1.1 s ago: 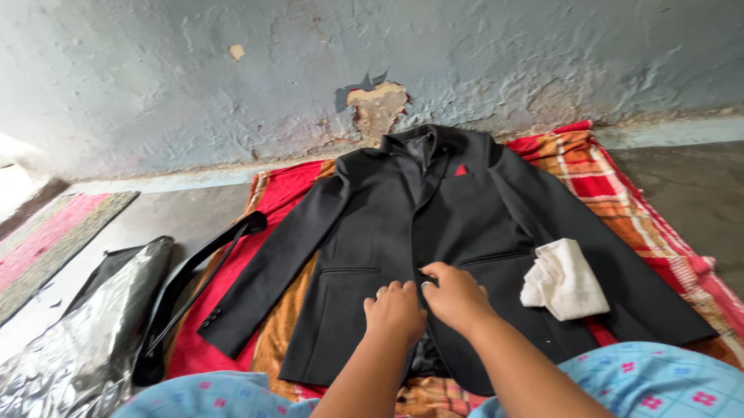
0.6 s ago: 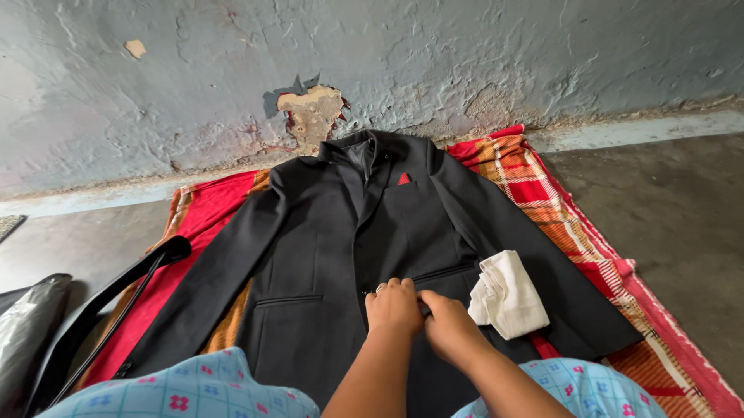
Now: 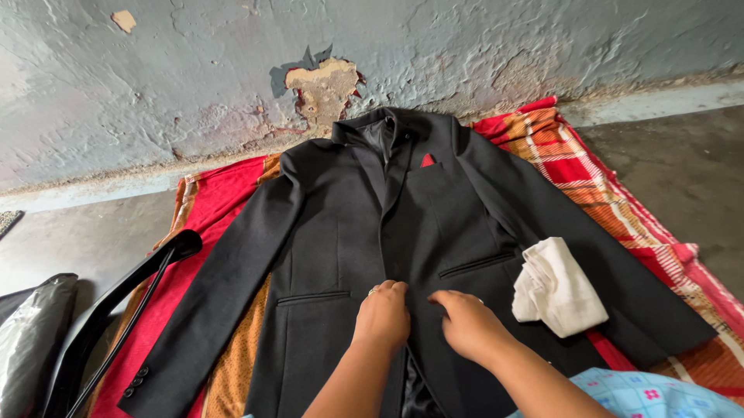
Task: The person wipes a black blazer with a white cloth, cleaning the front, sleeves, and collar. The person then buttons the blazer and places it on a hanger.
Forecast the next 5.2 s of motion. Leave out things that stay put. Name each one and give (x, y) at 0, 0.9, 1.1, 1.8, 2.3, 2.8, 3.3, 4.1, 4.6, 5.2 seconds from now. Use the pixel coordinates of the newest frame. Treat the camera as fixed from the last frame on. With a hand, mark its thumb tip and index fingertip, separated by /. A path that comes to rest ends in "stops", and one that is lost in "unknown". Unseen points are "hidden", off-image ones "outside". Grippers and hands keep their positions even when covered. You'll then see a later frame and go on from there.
black blazer: (395, 246) (391, 247) (391, 246) (394, 256) (394, 256) (394, 256) (394, 256) (394, 256) (394, 256) (388, 232)
black plastic hanger: (107, 316) (107, 316) (107, 316) (107, 316) (107, 316) (100, 357) (130, 292) (395, 218) (433, 174) (507, 159)
left hand: (400, 308)/(403, 288) (393, 306)/(397, 290) (397, 302)/(396, 290) (342, 288)/(329, 259) (164, 331)/(141, 327) (112, 365)/(84, 357) (100, 291)/(100, 294) (379, 270)/(388, 263) (410, 192)/(428, 171) (384, 170)/(366, 169)
right hand: (446, 316)/(432, 299) (427, 329)/(401, 305) (429, 332)/(403, 304) (391, 316)/(380, 291) (215, 330)/(205, 314) (193, 330)/(190, 321) (217, 312)/(214, 294) (577, 239)/(602, 257) (558, 209)/(541, 235) (574, 206)/(560, 225)

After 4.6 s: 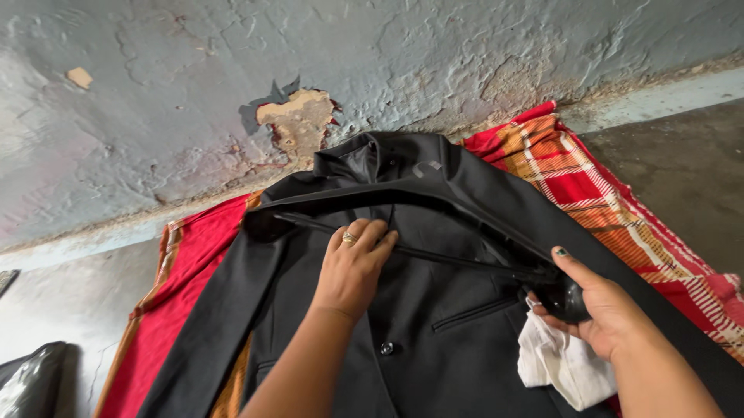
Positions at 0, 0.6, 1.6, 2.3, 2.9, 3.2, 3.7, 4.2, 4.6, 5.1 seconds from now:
black blazer: (389, 296) (382, 272) (382, 265) (377, 237) (377, 255) (395, 246) (393, 222) (411, 228) (412, 227) (397, 204)
black plastic hanger: (418, 211) (501, 182) (475, 179) (351, 165) (360, 159) (367, 159) (359, 163) (367, 172) (362, 165) (326, 85)
left hand: (380, 253)/(396, 230) (368, 210)/(350, 208) (328, 214)/(315, 209) (352, 207)/(339, 176) (374, 206)/(375, 195) (378, 207)/(375, 190) (387, 216)/(386, 213) (367, 137)/(348, 132) (354, 125)/(349, 130) (269, 7)/(272, 18)
right hand: (556, 251)/(541, 278) (578, 239)/(565, 258) (566, 241)/(565, 262) (419, 178)/(413, 185) (384, 227)/(403, 200) (451, 194)/(455, 177) (397, 233)/(403, 197) (413, 261)/(412, 241) (416, 260)/(413, 250) (433, 267)/(429, 259)

